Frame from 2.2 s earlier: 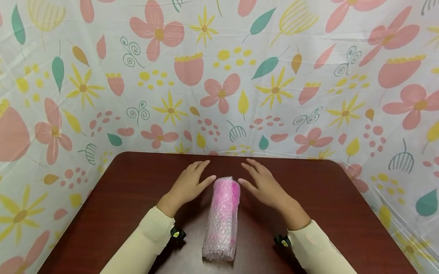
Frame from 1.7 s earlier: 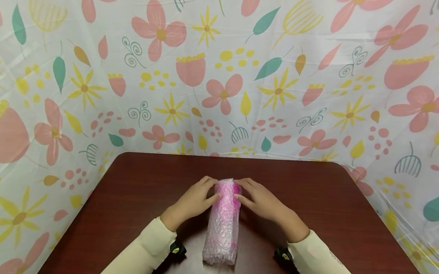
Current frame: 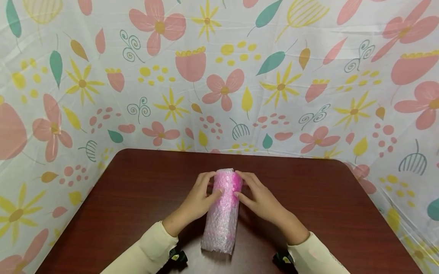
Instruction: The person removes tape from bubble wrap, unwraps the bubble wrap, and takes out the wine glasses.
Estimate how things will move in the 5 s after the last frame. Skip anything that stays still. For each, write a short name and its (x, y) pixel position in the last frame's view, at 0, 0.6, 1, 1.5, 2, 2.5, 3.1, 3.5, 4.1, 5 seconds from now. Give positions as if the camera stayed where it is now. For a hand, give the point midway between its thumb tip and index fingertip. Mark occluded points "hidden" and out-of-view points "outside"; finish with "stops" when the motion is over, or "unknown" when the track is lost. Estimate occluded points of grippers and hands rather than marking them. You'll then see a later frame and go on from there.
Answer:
pink bubble-wrapped package: (222, 211) (223, 204) (222, 205) (221, 205) (221, 206) (221, 206) (218, 206) (214, 203) stops
left hand: (227, 181) (224, 174) (222, 172) (224, 174) (224, 175) (226, 176) (226, 176) stops
right hand: (242, 184) (244, 180) (244, 181) (248, 180) (250, 178) (251, 180) (251, 180) stops

